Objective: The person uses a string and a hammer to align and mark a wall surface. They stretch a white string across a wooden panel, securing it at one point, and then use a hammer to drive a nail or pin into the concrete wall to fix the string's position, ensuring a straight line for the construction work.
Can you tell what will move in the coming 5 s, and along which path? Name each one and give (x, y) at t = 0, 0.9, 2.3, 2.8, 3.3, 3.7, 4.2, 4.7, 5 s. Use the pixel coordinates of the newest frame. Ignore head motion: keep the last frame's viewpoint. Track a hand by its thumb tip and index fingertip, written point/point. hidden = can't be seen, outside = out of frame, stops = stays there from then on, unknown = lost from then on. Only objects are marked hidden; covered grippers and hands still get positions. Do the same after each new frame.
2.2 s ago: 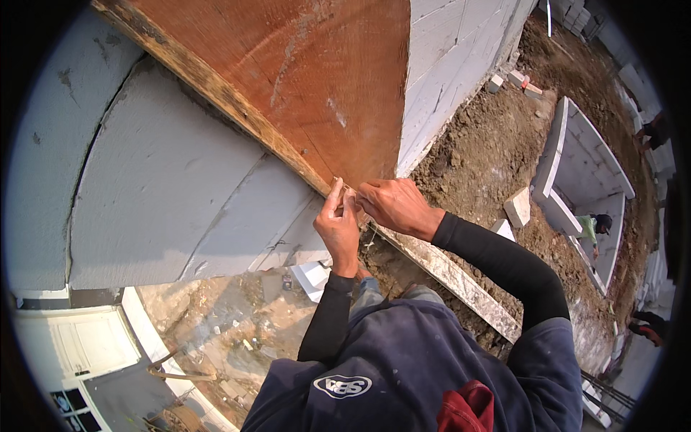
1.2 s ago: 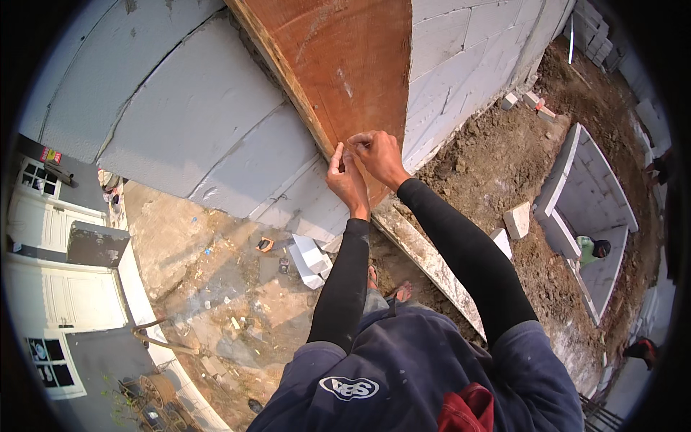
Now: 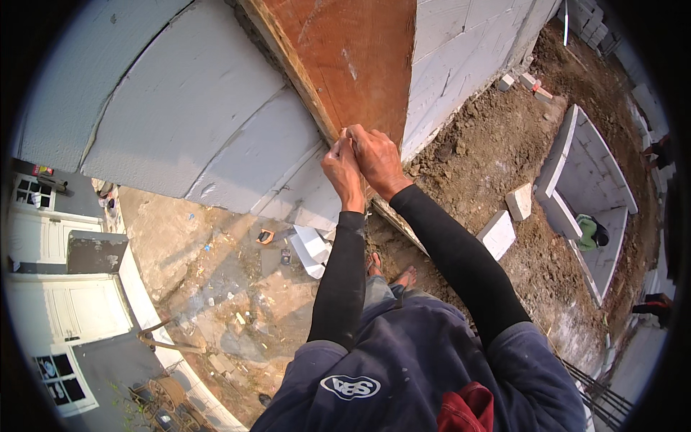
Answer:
white string: (345, 133) (363, 149) (330, 190) (330, 212) (404, 328) (558, 238) stops
left hand: (345, 134)/(349, 136) (344, 141)/(343, 132) (336, 131)/(322, 125) (320, 131)/(321, 137) (307, 129)/(304, 129) (316, 113)/(324, 123) (375, 278)/(371, 272) (422, 333)/(418, 322) (450, 395)/(440, 379)
right hand: (353, 143)/(356, 135) (355, 175)/(358, 167) (353, 224)/(351, 219) (377, 253)/(377, 243) (427, 365)/(430, 367) (399, 367)/(398, 367) (389, 387)/(387, 387) (396, 409)/(396, 408) outside/(391, 431)

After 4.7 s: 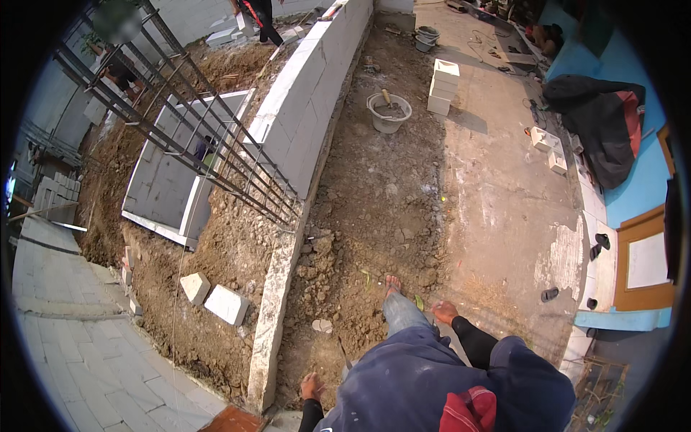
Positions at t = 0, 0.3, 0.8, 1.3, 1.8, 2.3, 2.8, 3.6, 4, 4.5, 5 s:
left hand: (313, 374)/(311, 374) (352, 320)/(349, 328) (357, 234)/(358, 245) (334, 196)/(335, 203) (365, 118)/(367, 124) (372, 113)/(369, 118) (462, 85)/(458, 88) (460, 72)/(455, 78) (452, 55)/(447, 60) (455, 51)/(458, 59) (453, 45)/(453, 57)
right hand: (430, 312)/(430, 310) (462, 291)/(464, 291) (455, 239)/(454, 241) (445, 240)/(443, 244) (481, 131)/(480, 137) (472, 213)/(468, 220) (498, 176)/(495, 180) (524, 98)/(524, 104) (514, 86)/(515, 91) (474, 38)/(474, 40) (446, 35)/(448, 38)

